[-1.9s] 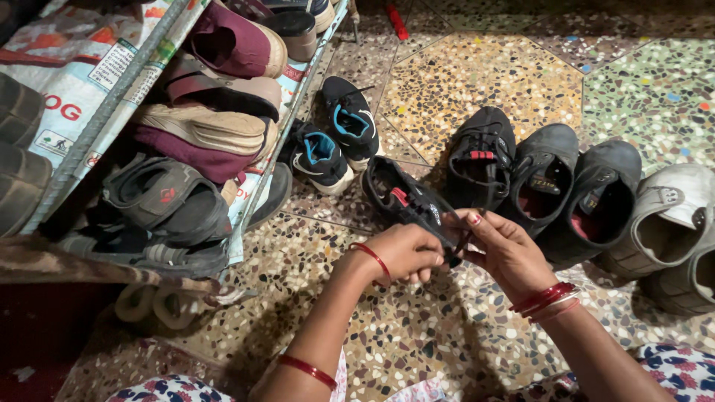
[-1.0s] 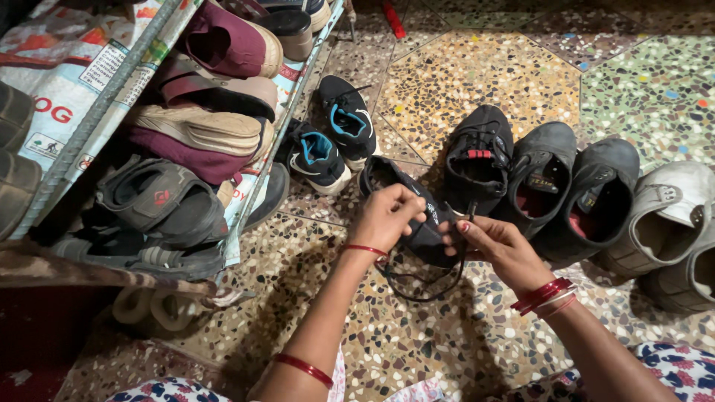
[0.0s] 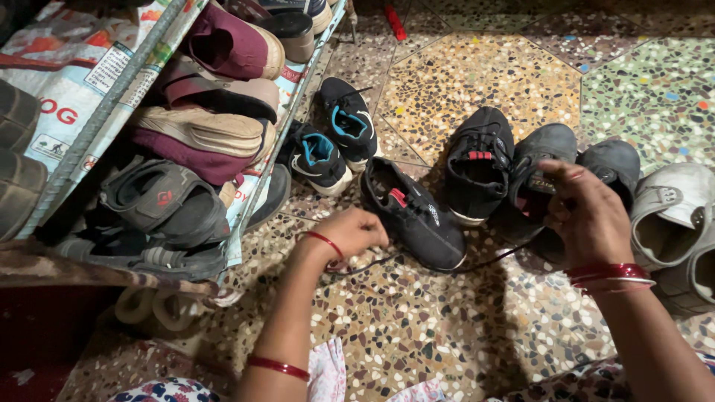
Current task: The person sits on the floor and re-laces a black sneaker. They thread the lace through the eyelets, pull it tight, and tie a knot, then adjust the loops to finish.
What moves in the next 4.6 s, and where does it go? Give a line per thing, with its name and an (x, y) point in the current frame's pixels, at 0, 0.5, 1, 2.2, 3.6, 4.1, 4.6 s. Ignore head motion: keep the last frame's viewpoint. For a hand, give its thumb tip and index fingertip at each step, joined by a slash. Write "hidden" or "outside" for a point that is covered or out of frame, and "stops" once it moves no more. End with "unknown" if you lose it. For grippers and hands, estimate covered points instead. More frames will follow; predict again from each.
black sneaker with red tongue tab: (413, 214) (420, 214) (420, 213) (425, 222) stops
black shoelace: (452, 262) (449, 220) (437, 228) (438, 228) (436, 224) stops
left hand: (383, 231)/(385, 235) (425, 226)/(417, 206) (423, 224)/(412, 211) (429, 228)/(418, 225) (427, 224)/(421, 220) stops
right hand: (573, 171)/(545, 166) (475, 219)/(464, 214) (450, 235)/(443, 233) (448, 231)/(452, 233) (444, 225)/(451, 223) stops

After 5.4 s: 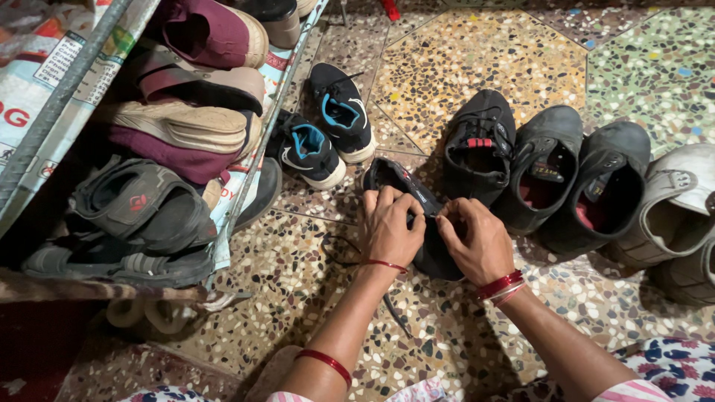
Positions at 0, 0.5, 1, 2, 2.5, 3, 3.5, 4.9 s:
black shoelace: (432, 217) (432, 217) (432, 218) (428, 218) (423, 213) (442, 203) (508, 167) (452, 210)
left hand: (420, 217)/(416, 216) (421, 217)/(417, 217) (422, 219)/(418, 217) (421, 221)/(420, 215) (373, 174)/(369, 178) (451, 213)/(437, 183) (441, 242)/(445, 205) (461, 248)/(454, 256)
right hand: (440, 219)/(448, 216) (439, 221)/(446, 216) (438, 221)/(447, 217) (430, 225)/(442, 215) (437, 225)/(444, 199) (461, 195)/(454, 200) (651, 108)/(642, 103) (489, 214)/(485, 224)

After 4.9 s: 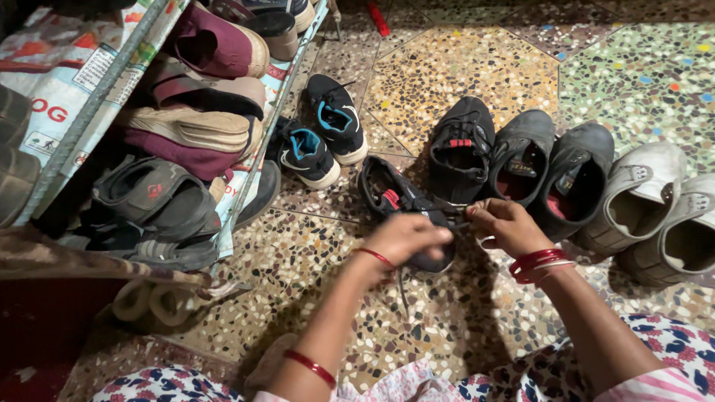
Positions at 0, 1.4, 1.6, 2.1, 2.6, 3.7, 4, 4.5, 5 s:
black shoelace: (438, 207) (422, 198) (423, 202) (422, 202) (417, 203) (414, 205) stops
left hand: (445, 236)/(440, 245) (368, 198)/(367, 197) (392, 226)/(401, 224) (396, 222)/(397, 222) (395, 222)/(398, 214) (397, 219)/(396, 219) (394, 221)/(395, 220) (394, 221)/(393, 219) (399, 225)/(392, 221)
right hand: (470, 209)/(468, 218) (491, 216)/(480, 207) (454, 236)/(459, 195) (435, 243)/(435, 235) (418, 233)/(421, 227) (414, 232)/(417, 226) (411, 228)/(414, 221) stops

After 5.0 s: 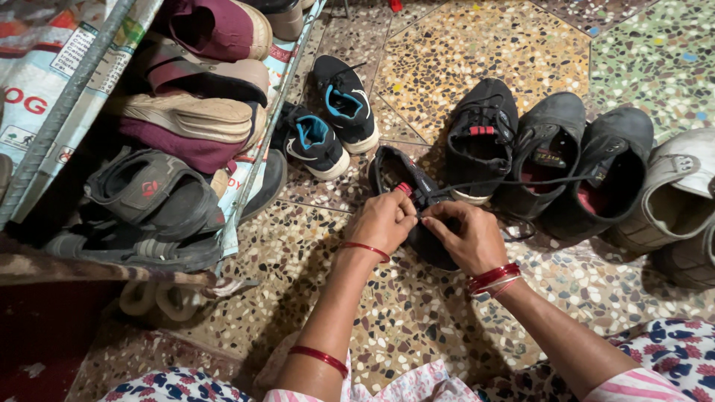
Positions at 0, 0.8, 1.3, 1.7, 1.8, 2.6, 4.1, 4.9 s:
left hand: (414, 220)/(407, 216) (413, 218)/(410, 214) (413, 218)/(409, 212) (413, 218)/(410, 213) (413, 211)/(412, 208) (407, 214)/(406, 209) (371, 180)/(375, 175) (395, 188)/(385, 186)
right hand: (425, 220)/(427, 212) (422, 225)/(428, 220) (418, 225)/(426, 215) (423, 222)/(424, 209) (423, 224)/(428, 216) (423, 229)/(421, 213) (430, 235)/(434, 222) (445, 227)/(450, 212)

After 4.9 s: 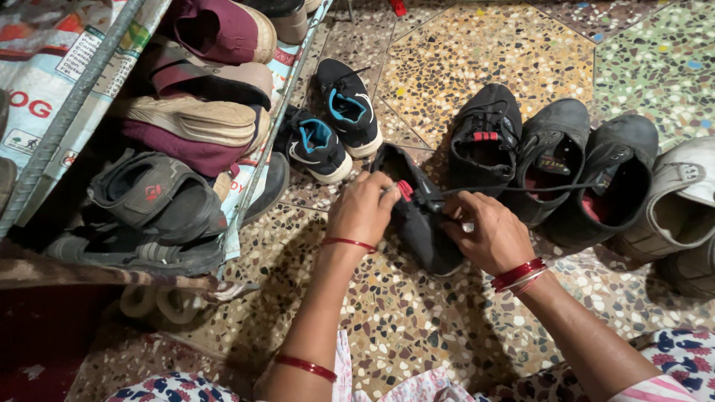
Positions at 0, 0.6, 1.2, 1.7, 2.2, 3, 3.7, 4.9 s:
black sneaker with red tongue tab: (418, 210) (400, 208) (399, 208) (399, 209) (398, 208) (421, 221) stops
black shoelace: (427, 201) (404, 207) (401, 203) (401, 209) (406, 212) (425, 215) stops
left hand: (397, 189)/(388, 188) (376, 219)/(372, 212) (385, 169)/(384, 169) (379, 204)/(369, 208) (379, 203)/(377, 201) (420, 220)/(418, 214) (416, 224)/(417, 218) (412, 213)/(414, 210)
right hand: (447, 228)/(453, 213) (435, 242)/(445, 229) (429, 231)/(434, 217) (432, 232)/(431, 203) (465, 228)/(460, 242) (431, 223)/(431, 215) (434, 227)/(437, 213) (443, 223)/(438, 209)

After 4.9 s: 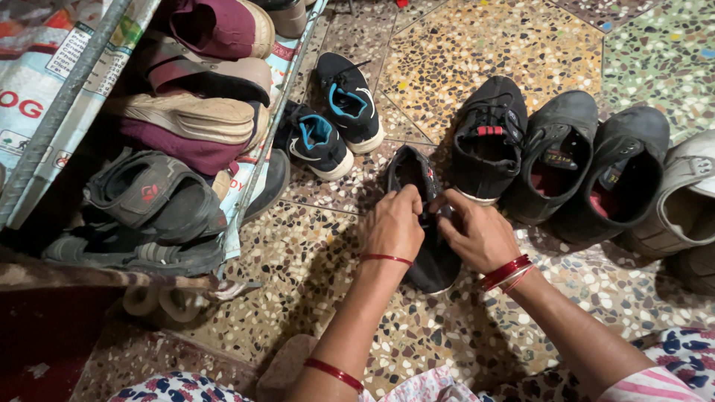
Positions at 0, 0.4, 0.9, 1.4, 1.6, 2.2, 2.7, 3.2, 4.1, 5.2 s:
left hand: (411, 211)/(413, 208) (425, 219)/(419, 216) (405, 210)/(413, 203) (420, 225)/(415, 224) (418, 222)/(411, 218) (429, 218)/(420, 219) (427, 212)/(420, 216) (430, 219)/(424, 210) (429, 209)/(410, 187) (426, 213)/(427, 194)

